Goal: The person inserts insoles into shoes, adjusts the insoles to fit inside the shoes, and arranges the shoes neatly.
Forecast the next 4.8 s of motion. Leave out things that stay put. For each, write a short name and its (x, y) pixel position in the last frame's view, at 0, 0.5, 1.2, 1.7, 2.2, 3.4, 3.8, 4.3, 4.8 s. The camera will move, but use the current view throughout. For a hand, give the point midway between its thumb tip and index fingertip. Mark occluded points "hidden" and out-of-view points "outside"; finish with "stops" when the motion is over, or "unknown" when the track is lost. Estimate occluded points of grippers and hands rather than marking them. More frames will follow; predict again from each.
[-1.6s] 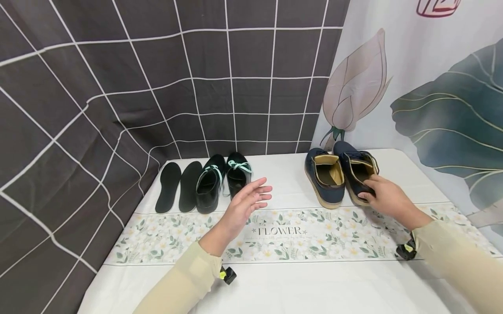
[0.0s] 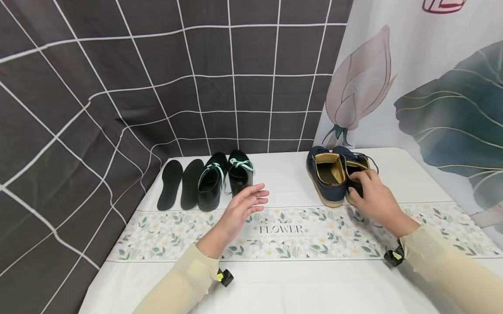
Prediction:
left hand: (264, 192) (256, 193) (244, 194) (239, 196) (236, 194) (230, 193) (229, 191) (231, 187) (238, 183)
right hand: (356, 183) (328, 192) (295, 198) (272, 198) (248, 193) (240, 199) (241, 200) (244, 204) (249, 211)

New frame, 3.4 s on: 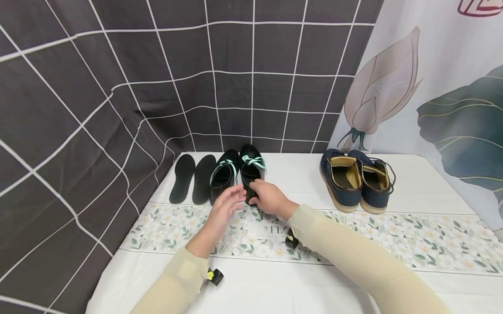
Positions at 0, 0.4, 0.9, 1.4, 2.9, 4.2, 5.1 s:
black shoe with mint laces: (252, 173) (252, 171) (252, 173) (256, 177) (285, 195) (285, 197) (284, 201)
left hand: (243, 191) (242, 190) (244, 185) (251, 181) (281, 197) (282, 203) (282, 203)
right hand: (252, 198) (253, 199) (256, 203) (261, 211) (286, 229) (284, 220) (285, 194)

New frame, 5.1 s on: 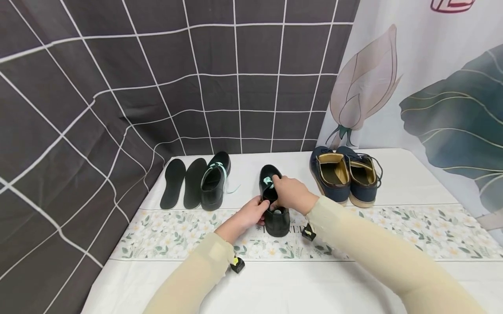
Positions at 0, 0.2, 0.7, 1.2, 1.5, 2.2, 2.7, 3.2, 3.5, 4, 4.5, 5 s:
left hand: (273, 203) (272, 202) (271, 204) (272, 204) (272, 202) (268, 203) (250, 200) (217, 183) (198, 176) (196, 181) (197, 187) (197, 190)
right hand: (275, 193) (277, 192) (283, 192) (287, 194) stops

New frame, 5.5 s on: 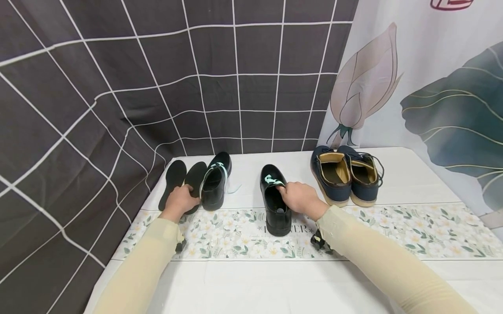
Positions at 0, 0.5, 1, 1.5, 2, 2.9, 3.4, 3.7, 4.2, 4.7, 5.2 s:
black insole with green edge: (193, 187) (190, 191) (192, 191) (192, 191) (190, 191) (190, 191) (188, 196) (187, 199) (188, 201) (194, 205) (211, 215)
left hand: (197, 195) (196, 197) (197, 187) (196, 188) (194, 188) (194, 194) (192, 197) (192, 197) (193, 198) (199, 202) (219, 209)

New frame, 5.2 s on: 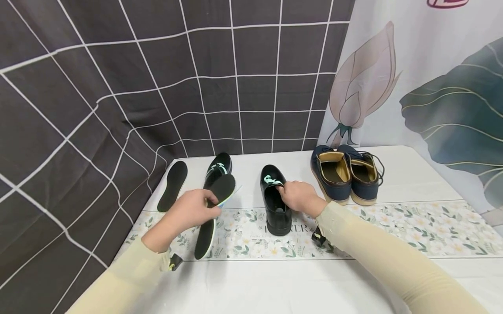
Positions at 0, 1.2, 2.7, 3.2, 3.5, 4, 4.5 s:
black insole with green edge: (211, 215) (252, 223) (274, 218) (269, 216) (271, 218) (273, 214) (279, 210)
left hand: (219, 209) (268, 217) (278, 209) (281, 210) (280, 204) (279, 209) (280, 203)

